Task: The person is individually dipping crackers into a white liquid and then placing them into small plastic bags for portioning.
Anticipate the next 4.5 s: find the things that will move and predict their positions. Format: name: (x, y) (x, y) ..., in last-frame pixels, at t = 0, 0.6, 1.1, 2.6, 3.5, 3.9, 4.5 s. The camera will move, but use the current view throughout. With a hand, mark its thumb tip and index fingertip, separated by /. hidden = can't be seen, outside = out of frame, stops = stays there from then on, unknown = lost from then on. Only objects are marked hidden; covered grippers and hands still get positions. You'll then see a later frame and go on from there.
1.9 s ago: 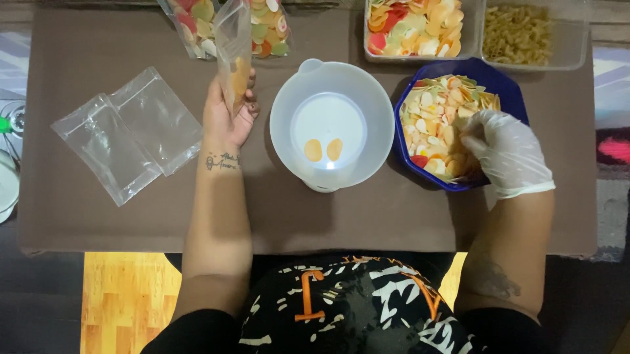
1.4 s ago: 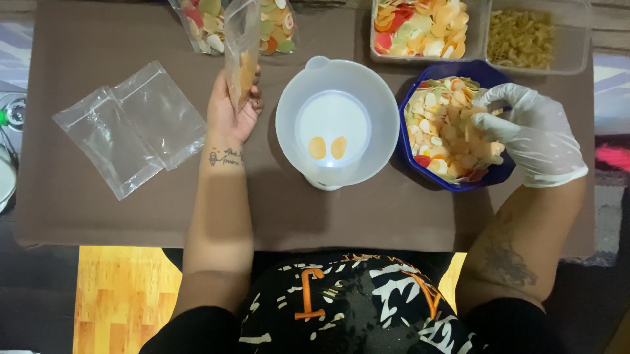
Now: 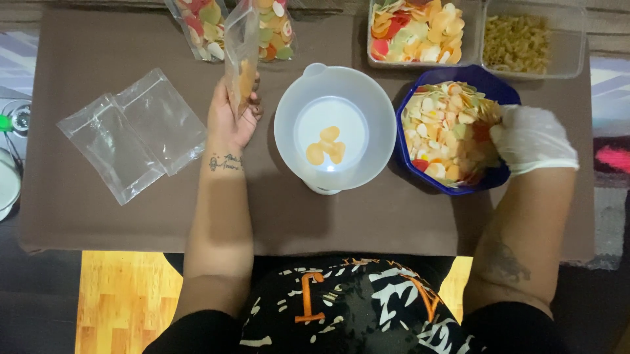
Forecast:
pale orange oval cracker: hidden hidden hidden hidden hidden (462, 117) (334, 147)
right hand: (502, 130)/(497, 121) (462, 122)/(444, 91) (464, 123)/(460, 94) (447, 146)/(445, 135) (447, 151)/(456, 144) (482, 124)/(471, 116) (355, 150)/(338, 136)

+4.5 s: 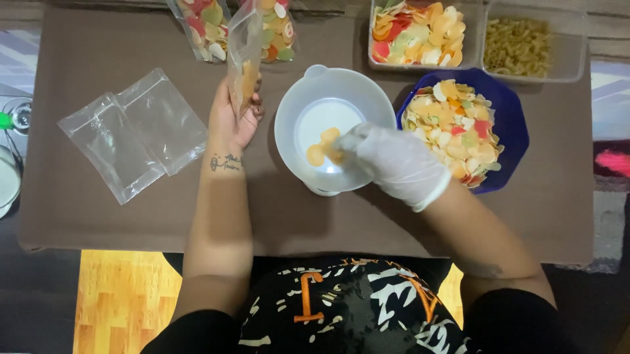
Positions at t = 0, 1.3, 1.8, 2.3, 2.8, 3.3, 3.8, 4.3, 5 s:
pale orange oval cracker: (335, 149) (325, 166) stops
pale orange oval cracker: hidden hidden hidden hidden hidden (445, 75) (333, 151) stops
right hand: (356, 152)/(339, 138) (480, 85)/(475, 86) (364, 150)/(355, 146) (445, 108)/(431, 98) (450, 121)/(449, 108) (450, 81)/(442, 73) (338, 134)/(350, 141) (462, 117)/(450, 113) (453, 125)/(457, 123)

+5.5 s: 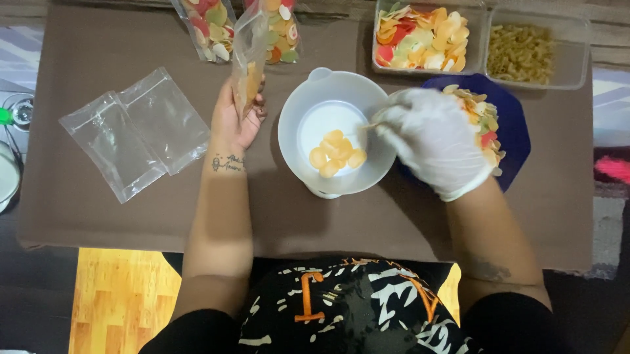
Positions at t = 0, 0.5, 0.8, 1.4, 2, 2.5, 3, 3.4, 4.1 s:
pale orange oval cracker: (369, 126) (353, 138) stops
pale orange oval cracker: hidden hidden hidden hidden (466, 124) (364, 131) (334, 118) stops
right hand: (383, 128)/(385, 122) (415, 113)/(414, 98) (424, 145)/(423, 137) (428, 152)/(430, 136) (470, 123)/(468, 123) (375, 137)/(383, 133) (435, 105)/(425, 89) (459, 139)/(458, 128) (435, 111)/(430, 108)

